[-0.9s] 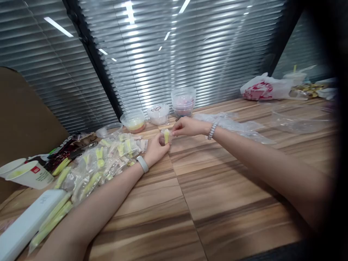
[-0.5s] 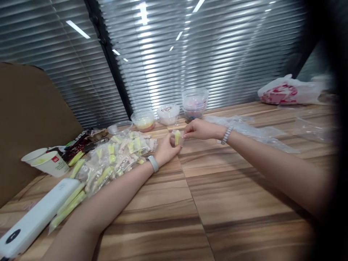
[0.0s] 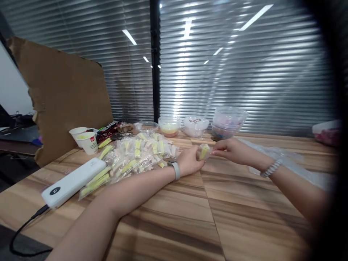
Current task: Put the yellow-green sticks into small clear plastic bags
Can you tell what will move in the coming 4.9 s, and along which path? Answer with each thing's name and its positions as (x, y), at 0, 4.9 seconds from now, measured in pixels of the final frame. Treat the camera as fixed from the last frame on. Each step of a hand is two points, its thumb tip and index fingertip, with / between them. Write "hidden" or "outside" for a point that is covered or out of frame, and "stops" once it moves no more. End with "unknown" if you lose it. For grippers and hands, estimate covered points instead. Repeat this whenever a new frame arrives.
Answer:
left hand: (205, 161)/(202, 153) (209, 167)/(209, 168)
right hand: (211, 152)/(215, 156) (263, 139)/(277, 130)

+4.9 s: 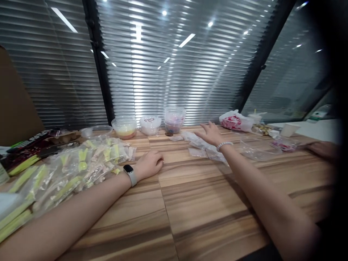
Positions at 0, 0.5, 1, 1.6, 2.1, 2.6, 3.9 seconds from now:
small empty clear plastic bag: (197, 152) (197, 152) (197, 152) (197, 152) (197, 152) (181, 147) (156, 147)
left hand: (162, 160)/(162, 162) (162, 160)/(162, 161) (162, 160)/(162, 161) (162, 160)/(162, 161) (162, 160)/(163, 161) (162, 160)/(163, 161) (163, 160)/(165, 146)
right hand: (195, 130)/(201, 122) (197, 139)/(200, 137) unknown

